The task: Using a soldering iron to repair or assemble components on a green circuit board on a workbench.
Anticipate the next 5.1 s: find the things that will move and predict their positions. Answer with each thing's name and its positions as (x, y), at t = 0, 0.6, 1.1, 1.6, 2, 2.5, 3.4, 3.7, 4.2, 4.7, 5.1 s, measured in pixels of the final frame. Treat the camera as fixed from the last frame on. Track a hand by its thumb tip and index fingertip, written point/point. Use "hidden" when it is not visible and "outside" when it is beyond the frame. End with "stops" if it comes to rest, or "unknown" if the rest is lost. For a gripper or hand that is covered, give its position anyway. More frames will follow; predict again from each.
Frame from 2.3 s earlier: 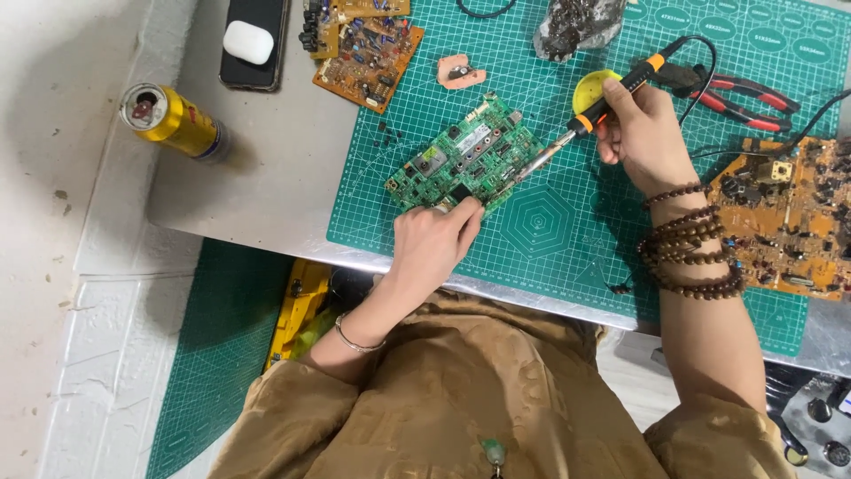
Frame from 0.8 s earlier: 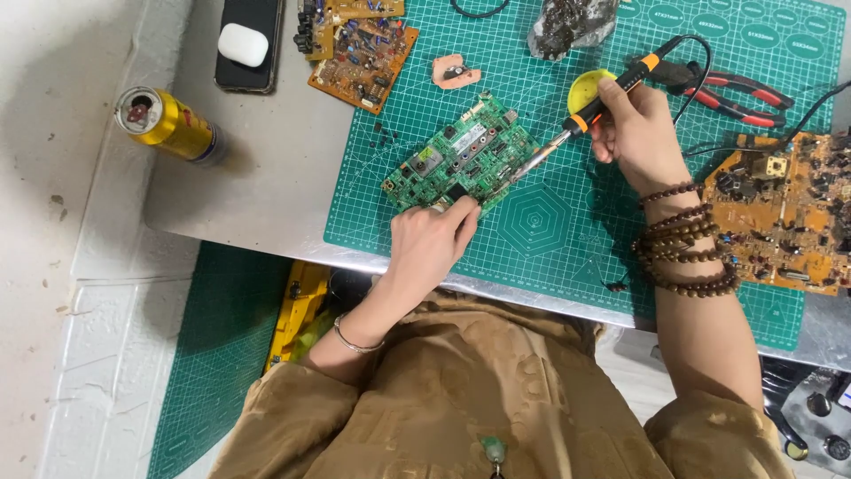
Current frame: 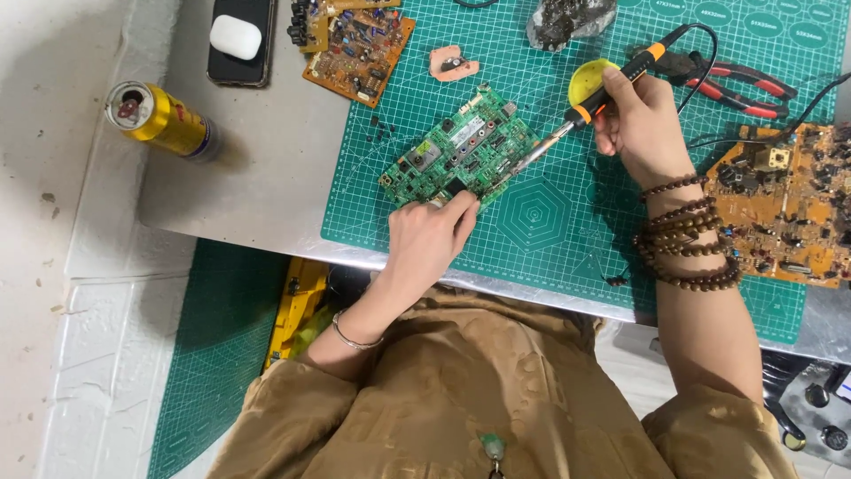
right hand: (605, 69)/(601, 108) (601, 70)/(595, 109) (602, 71)/(593, 100) (607, 67)/(596, 93) (609, 67)/(602, 89) (603, 70)/(595, 92) (604, 69)/(596, 90) (604, 68)/(597, 94) (605, 76)/(594, 89) (605, 71)/(600, 96) (604, 73)/(598, 98)

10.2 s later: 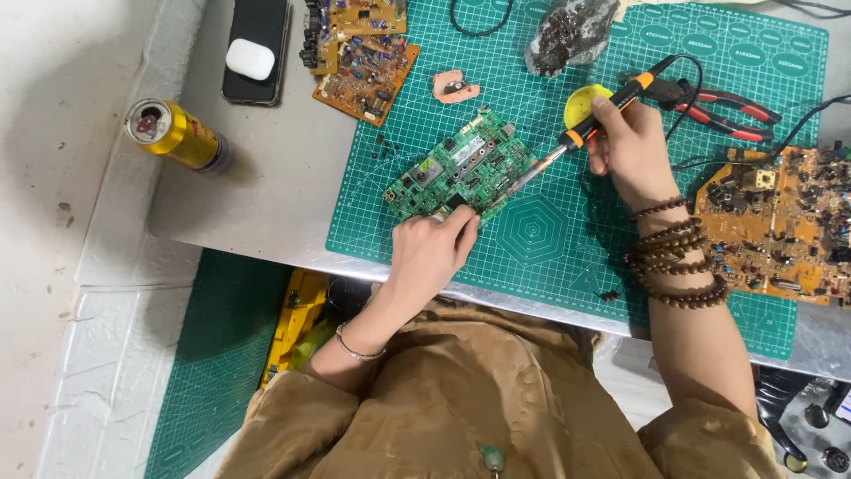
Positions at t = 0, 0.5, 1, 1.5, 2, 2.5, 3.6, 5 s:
black and orange soldering iron: (581, 132) (583, 131) (581, 133) (586, 131) (592, 128) (593, 128) (600, 136) (597, 138)
right hand: (596, 98)/(591, 124) (597, 98)/(595, 124) (595, 97)/(594, 126) (602, 96)/(594, 118) (611, 93)/(603, 112) (612, 94)/(603, 106) (624, 99)/(623, 121) (618, 102)/(618, 129)

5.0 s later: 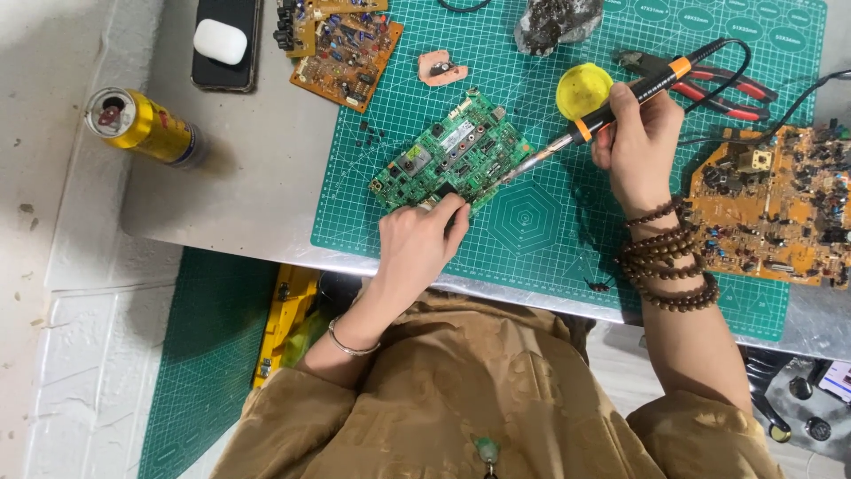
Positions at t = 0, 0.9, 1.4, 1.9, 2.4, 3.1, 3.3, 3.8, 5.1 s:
right hand: (614, 84)/(614, 113) (611, 86)/(603, 108) (620, 82)/(614, 110) (607, 89)/(598, 96) (611, 82)/(606, 116) (619, 81)/(612, 125) (614, 80)/(607, 112) (613, 75)/(604, 105) (606, 70)/(598, 96)

